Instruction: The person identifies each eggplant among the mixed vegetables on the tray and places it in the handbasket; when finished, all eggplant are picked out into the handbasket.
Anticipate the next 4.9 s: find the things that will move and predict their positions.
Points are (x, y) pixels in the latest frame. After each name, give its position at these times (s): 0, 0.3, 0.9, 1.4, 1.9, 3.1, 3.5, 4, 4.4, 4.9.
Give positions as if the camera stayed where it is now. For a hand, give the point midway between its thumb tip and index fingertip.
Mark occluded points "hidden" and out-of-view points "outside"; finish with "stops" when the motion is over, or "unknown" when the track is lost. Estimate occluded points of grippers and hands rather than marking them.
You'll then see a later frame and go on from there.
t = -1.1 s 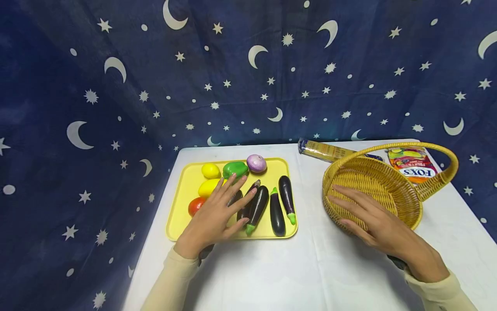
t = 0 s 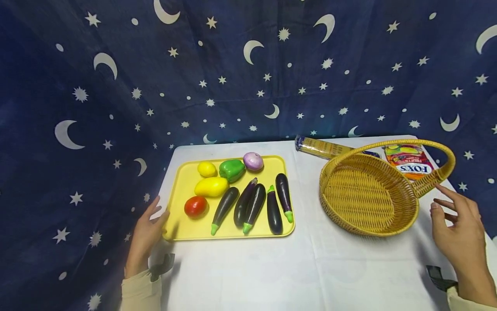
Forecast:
wicker basket with handle: (370, 194) (370, 194) (370, 194) (369, 194) (368, 194) (361, 194) (356, 195) (351, 197) (349, 197) (347, 197)
left hand: (162, 206) (163, 211) (168, 213) (167, 215) (164, 216) stops
right hand: (444, 195) (444, 197) (444, 197) (432, 195) (425, 197) (416, 200) (409, 200) (405, 201) (401, 201) (398, 200)

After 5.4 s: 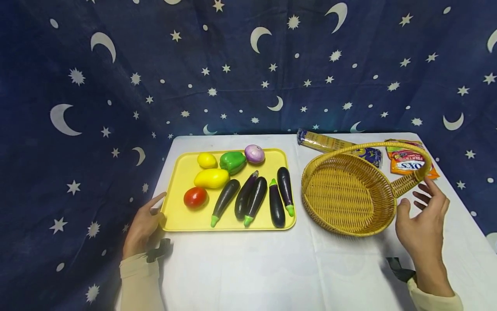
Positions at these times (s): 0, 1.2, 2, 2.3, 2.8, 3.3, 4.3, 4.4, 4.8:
right hand: (423, 189) (261, 213) (247, 209) (247, 210) (253, 207) (253, 210) (253, 212) (254, 212) (261, 211)

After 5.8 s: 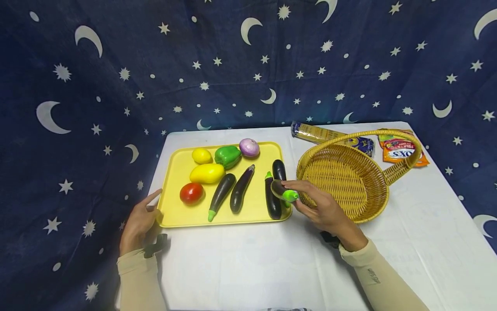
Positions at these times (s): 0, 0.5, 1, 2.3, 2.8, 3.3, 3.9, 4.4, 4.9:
eggplant with green stem: (283, 191) (313, 188) (344, 179) (360, 178) (351, 177) (342, 174) (337, 172) (337, 171) (330, 170)
right hand: (291, 196) (322, 191) (359, 183) (351, 180) (343, 178) (335, 179) (333, 172) (331, 170) (322, 169)

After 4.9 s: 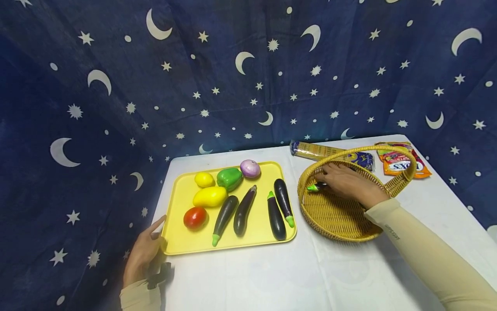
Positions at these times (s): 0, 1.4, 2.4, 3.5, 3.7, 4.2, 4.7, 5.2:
right hand: (322, 184) (322, 185) (325, 179) (316, 204) (301, 208) (263, 222) (246, 214) (242, 222)

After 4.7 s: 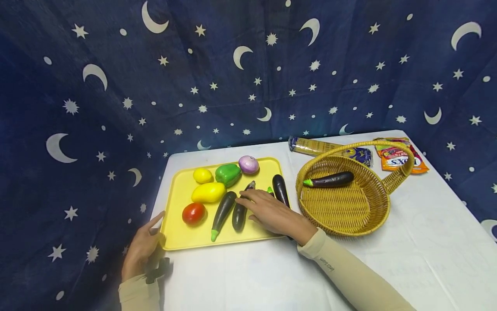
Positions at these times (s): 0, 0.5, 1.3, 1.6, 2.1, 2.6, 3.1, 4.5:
right hand: (244, 210) (240, 218) (236, 215) (236, 214) (235, 213) (235, 215) (236, 212) (245, 213)

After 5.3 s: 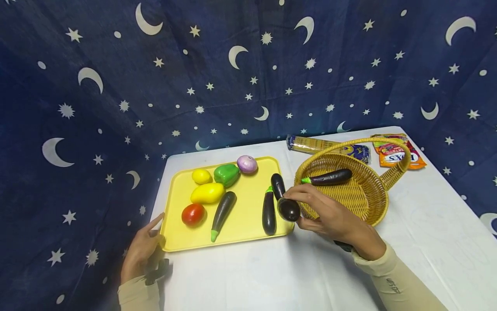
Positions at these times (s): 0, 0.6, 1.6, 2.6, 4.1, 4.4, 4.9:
eggplant with purple stem: (290, 208) (328, 191) stops
right hand: (293, 208) (332, 193) (329, 187) (327, 183) stops

